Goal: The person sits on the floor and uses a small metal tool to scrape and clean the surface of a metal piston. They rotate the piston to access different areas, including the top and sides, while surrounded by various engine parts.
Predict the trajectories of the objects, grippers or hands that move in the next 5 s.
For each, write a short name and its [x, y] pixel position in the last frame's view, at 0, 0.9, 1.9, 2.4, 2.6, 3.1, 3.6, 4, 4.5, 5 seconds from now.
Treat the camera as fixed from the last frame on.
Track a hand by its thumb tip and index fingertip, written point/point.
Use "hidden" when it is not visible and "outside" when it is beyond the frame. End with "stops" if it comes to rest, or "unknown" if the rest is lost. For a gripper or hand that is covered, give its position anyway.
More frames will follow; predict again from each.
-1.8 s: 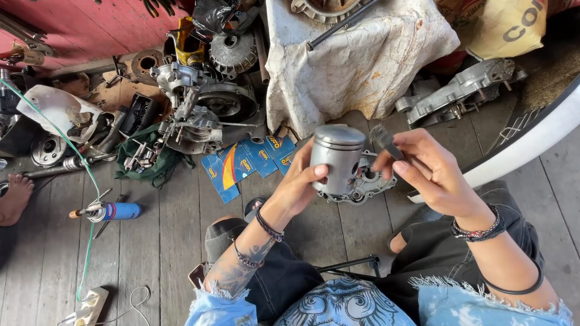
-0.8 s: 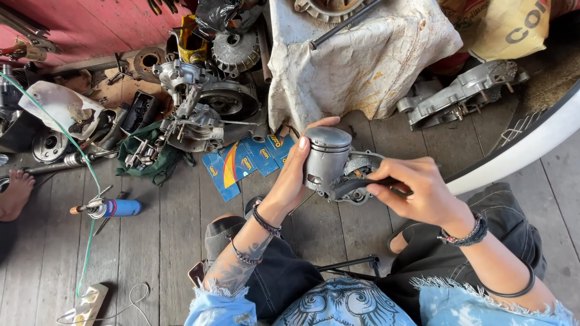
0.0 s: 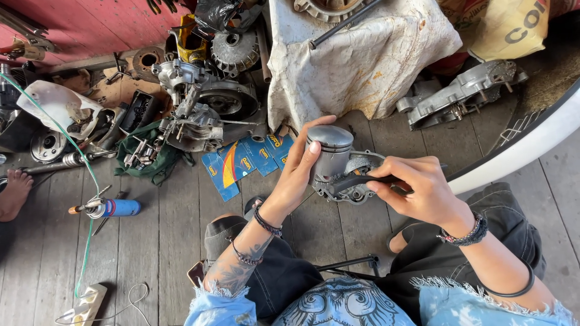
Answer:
small black-handled wire brush: [381, 178] [384, 170] [389, 166] [395, 158] [382, 173] [395, 164] [393, 168] [397, 164] stops
left hand: [315, 141]/[331, 116] [319, 143]/[332, 114] [301, 137]/[321, 111] [308, 143]/[317, 112] [313, 146]/[321, 114] [323, 151]/[330, 119] [331, 161]/[340, 126] [330, 159]/[336, 129] [339, 160]/[333, 122] [339, 163]/[332, 125]
right hand: [371, 178]/[374, 177] [376, 171]/[379, 171] [371, 167]/[375, 165] [381, 161]/[388, 160] [364, 177]/[371, 174] [377, 166]/[383, 165] [373, 173]/[385, 173] [378, 167]/[391, 167] stops

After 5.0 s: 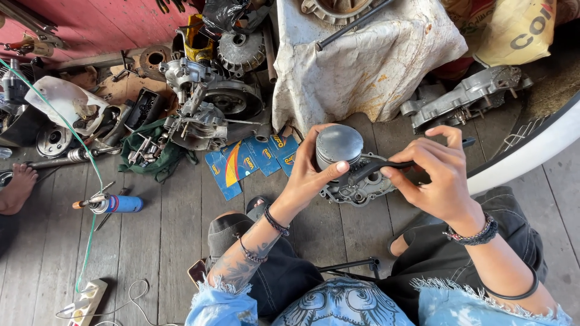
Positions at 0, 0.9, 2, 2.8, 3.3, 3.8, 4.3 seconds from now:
silver metal piston: [339, 152] [340, 155] [339, 159] [339, 152] [336, 152] [332, 150] [323, 147]
small black-handled wire brush: [401, 165] [394, 165] [395, 165] [391, 164] [398, 159] [394, 162] [377, 170]
left hand: [344, 162]/[337, 126] [329, 141]/[342, 122] [330, 142]/[348, 129] [337, 149]/[334, 124] [344, 154]/[339, 120] [341, 156]/[330, 122] [315, 139]/[320, 115]
right hand: [384, 165]/[392, 166] [376, 167]/[385, 168] [379, 167]/[386, 166] [373, 168]/[380, 166] [381, 162]/[390, 161] [374, 165]/[382, 164] [366, 174]/[373, 177]

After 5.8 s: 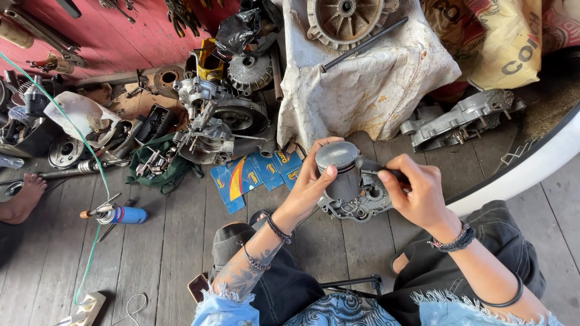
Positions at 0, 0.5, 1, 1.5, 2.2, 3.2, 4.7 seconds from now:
silver metal piston: [340, 170] [346, 175] [346, 177] [343, 178] [356, 261] [375, 299] [359, 311]
small black-handled wire brush: [393, 174] [392, 175] [401, 168] [405, 162] [415, 251] [419, 290] [418, 281]
left hand: [332, 164]/[341, 139] [349, 176]/[351, 144] [357, 186]/[352, 147] [346, 178]/[346, 148] [353, 256]/[362, 218] [370, 297]/[375, 256] [348, 305]/[365, 271]
right hand: [383, 172]/[387, 177] [378, 180]/[380, 177] [382, 176]/[393, 175] [385, 167]/[399, 166] [396, 242]/[402, 251] [411, 289]/[410, 283] [404, 281]/[409, 276]

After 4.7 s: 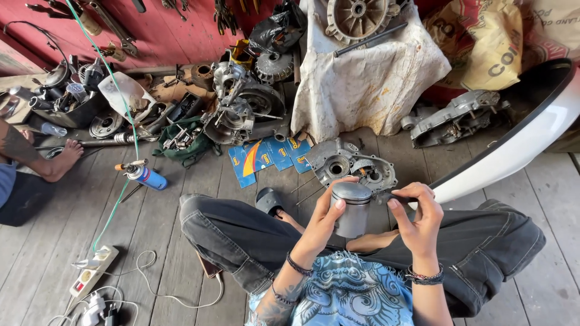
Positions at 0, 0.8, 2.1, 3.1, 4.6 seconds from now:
silver metal piston: [351, 208] [352, 209] [353, 209] [351, 198] [336, 196]
small black-handled wire brush: [402, 198] [394, 225] [399, 225] [400, 225] [380, 223]
left hand: [342, 197]/[358, 180] [350, 207]/[357, 178] [352, 210]/[352, 179] [341, 204]/[334, 167] [340, 211]/[330, 171]
right hand: [390, 198]/[395, 196] [380, 219]/[387, 221] [383, 216]/[391, 221] [385, 214]/[390, 219] [372, 214]/[376, 224]

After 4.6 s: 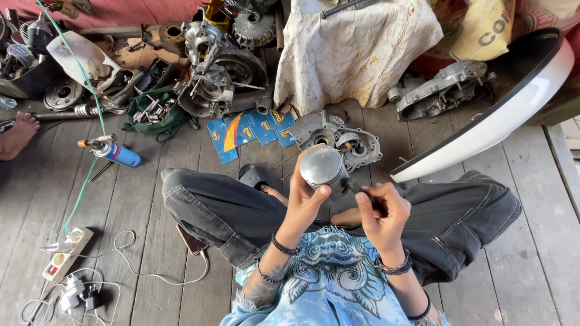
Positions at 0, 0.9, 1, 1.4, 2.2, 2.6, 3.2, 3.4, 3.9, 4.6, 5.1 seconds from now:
silver metal piston: [324, 172] [318, 167] [317, 166] [316, 168] [321, 167] [325, 169] [327, 174] [325, 172] [320, 169] [322, 184] [326, 186]
small black-handled wire brush: [369, 198] [367, 203] [364, 205] [367, 199] [358, 209] [361, 205] [374, 193] [369, 199] [356, 207] [369, 198] [376, 193]
left hand: [329, 188]/[318, 145] [319, 182]/[306, 142] [316, 179]/[303, 142] [315, 179]/[302, 139] [316, 185]/[308, 143] [328, 185]/[315, 145] [332, 191]/[321, 151] [329, 188]/[320, 148] [329, 185]/[311, 147] [323, 183]/[321, 157] [312, 168]/[328, 154]
right hand: [362, 189]/[364, 200] [357, 195]/[361, 204] [354, 196]/[358, 205] [356, 192]/[361, 202] [346, 201]/[351, 210] [350, 197]/[355, 206] [366, 182]/[367, 192] [359, 191]/[360, 200] [347, 200]/[351, 208] [357, 191]/[360, 197] [361, 189]/[369, 191]

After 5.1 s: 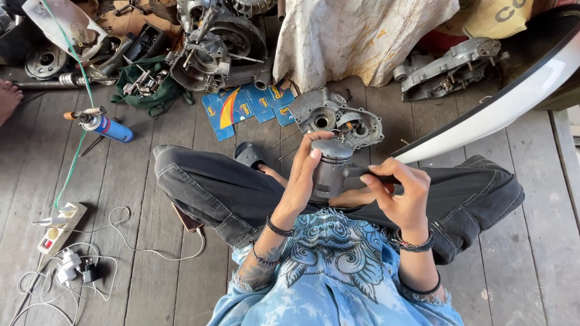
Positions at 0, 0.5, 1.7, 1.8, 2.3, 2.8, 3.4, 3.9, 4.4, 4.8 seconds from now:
silver metal piston: [329, 168] [331, 168] [345, 136] [345, 139] [332, 143] [334, 145] [339, 141] [335, 145] [333, 138] [339, 139]
small black-handled wire brush: [381, 177] [380, 178] [394, 120] [397, 118] [386, 130] [389, 124] [387, 138] [400, 129] [391, 142] [403, 128]
left hand: [315, 149]/[332, 134] [318, 150]/[334, 135] [331, 118]/[344, 103] [332, 121]/[346, 106] [322, 128]/[331, 110] [326, 132]/[334, 112] [336, 138]/[333, 111] [321, 141]/[324, 108] [325, 143]/[316, 106] [338, 149]/[324, 110]
right hand: [365, 172]/[374, 174] [364, 173]/[372, 173] [381, 139]/[381, 130] [385, 135]/[385, 125] [369, 154]/[368, 144] [376, 144]/[378, 132] [373, 160]/[376, 147] [382, 148]/[387, 136] [375, 161]/[383, 149] [386, 148]/[392, 136]

